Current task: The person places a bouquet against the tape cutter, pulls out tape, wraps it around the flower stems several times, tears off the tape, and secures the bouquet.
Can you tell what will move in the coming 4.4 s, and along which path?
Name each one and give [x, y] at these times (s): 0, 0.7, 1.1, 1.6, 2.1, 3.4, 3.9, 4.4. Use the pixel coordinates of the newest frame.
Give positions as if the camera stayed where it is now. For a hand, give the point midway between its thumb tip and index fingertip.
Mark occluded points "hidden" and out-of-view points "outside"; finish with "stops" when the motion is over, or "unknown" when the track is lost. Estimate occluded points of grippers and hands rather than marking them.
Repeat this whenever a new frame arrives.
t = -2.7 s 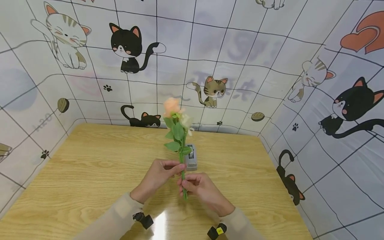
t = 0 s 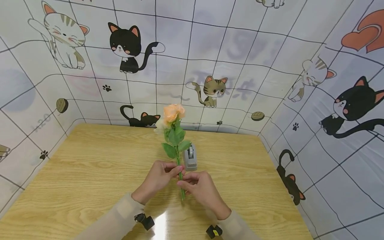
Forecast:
peach and white rose bouquet: [175, 140] [175, 143] [183, 141] [193, 141] [201, 141] [237, 145] [242, 148] [242, 150]
left hand: [186, 169] [187, 170] [184, 170] [176, 172] [169, 169] [134, 168] [127, 167] [126, 167]
right hand: [180, 182] [184, 182] [189, 180] [199, 179] [207, 177] [241, 173] [248, 175] [249, 175]

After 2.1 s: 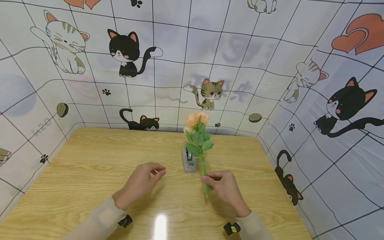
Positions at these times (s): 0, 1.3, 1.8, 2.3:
peach and white rose bouquet: [199, 143] [235, 146] [240, 149] [240, 151]
left hand: [168, 171] [133, 170] [126, 169] [125, 169]
right hand: [205, 178] [239, 174] [246, 175] [248, 176]

